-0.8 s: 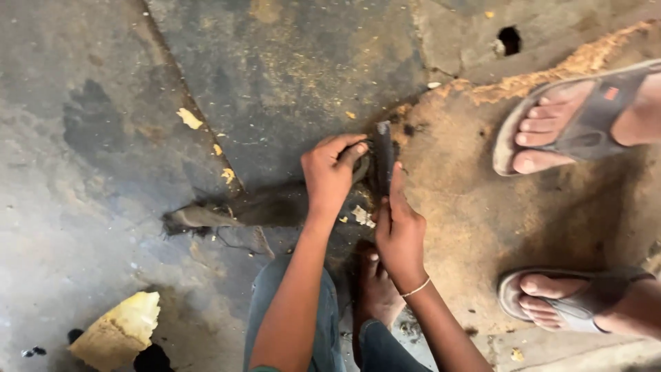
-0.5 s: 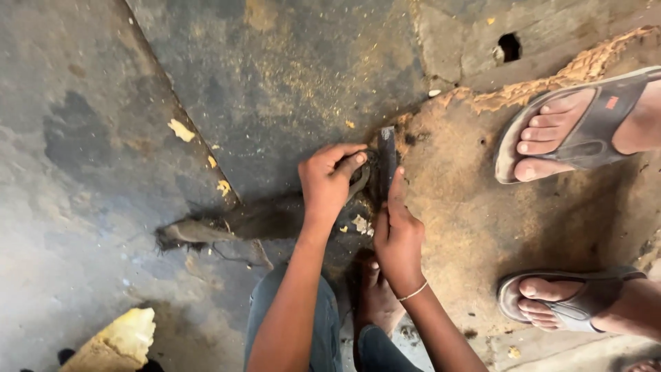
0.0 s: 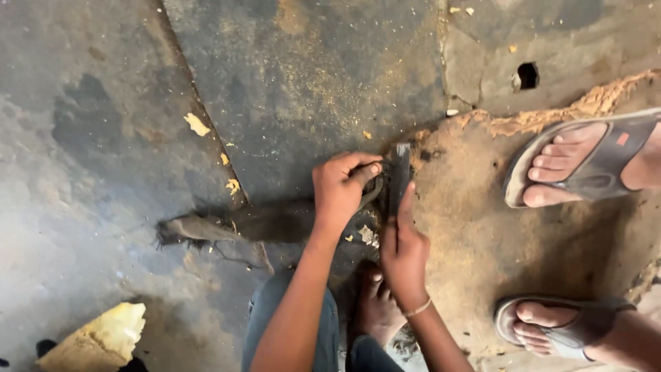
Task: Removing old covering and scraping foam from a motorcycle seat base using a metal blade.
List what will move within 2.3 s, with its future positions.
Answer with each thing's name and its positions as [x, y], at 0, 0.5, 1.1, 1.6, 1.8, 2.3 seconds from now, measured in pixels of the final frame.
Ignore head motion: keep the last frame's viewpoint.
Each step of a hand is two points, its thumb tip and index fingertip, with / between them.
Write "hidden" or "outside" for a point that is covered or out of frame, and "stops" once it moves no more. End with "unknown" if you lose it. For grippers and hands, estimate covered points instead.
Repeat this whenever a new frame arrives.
flat metal blade: [400, 174] [396, 171] [400, 178] [387, 148] [398, 193] [396, 158]
left hand: [378, 167]/[376, 153] [376, 167]/[377, 158] [376, 176]/[374, 169] stops
right hand: [395, 218]/[414, 181] [395, 221]/[412, 179] [404, 231]/[415, 186] [395, 206]/[407, 158] [405, 232]/[418, 189] [400, 210]/[412, 167]

